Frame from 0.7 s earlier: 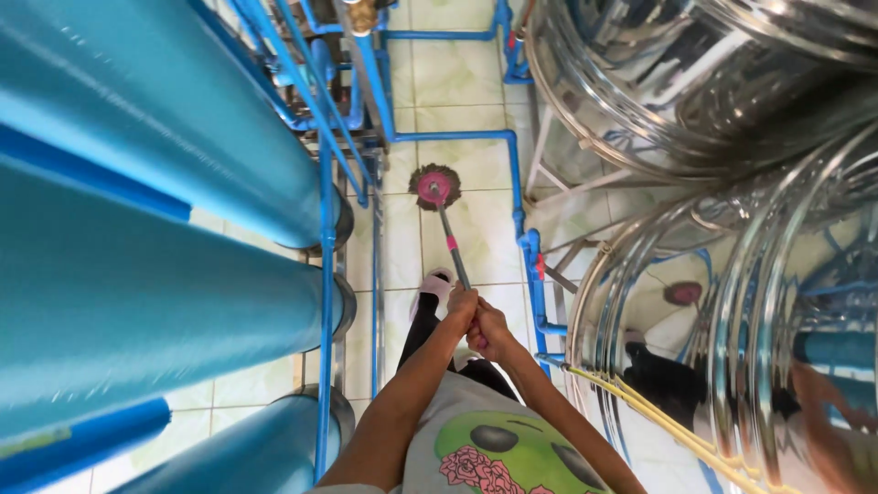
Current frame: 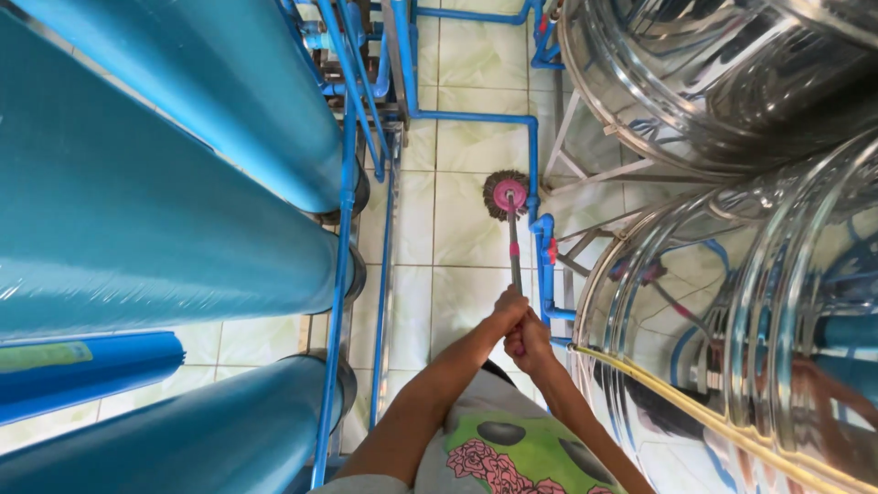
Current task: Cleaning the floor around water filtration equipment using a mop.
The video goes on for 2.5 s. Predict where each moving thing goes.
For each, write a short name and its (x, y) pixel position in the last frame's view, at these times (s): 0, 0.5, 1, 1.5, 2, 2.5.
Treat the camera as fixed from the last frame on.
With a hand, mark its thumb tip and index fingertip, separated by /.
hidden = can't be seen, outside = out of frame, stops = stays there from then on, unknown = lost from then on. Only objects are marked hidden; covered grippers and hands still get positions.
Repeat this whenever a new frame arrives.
pink spin mop with gray handle: (513, 242) (433, 293) (489, 321) (439, 331) (496, 337) (541, 224)
left hand: (523, 300)/(515, 291) (483, 354)/(474, 347) (485, 394)/(491, 381) (478, 384)/(470, 382) (515, 396)/(510, 390) (559, 269)/(552, 272)
right hand: (520, 312)/(517, 313) (481, 377)/(474, 364) (487, 402)/(483, 404) (474, 409)/(468, 408) (518, 425)/(516, 437) (557, 286)/(560, 297)

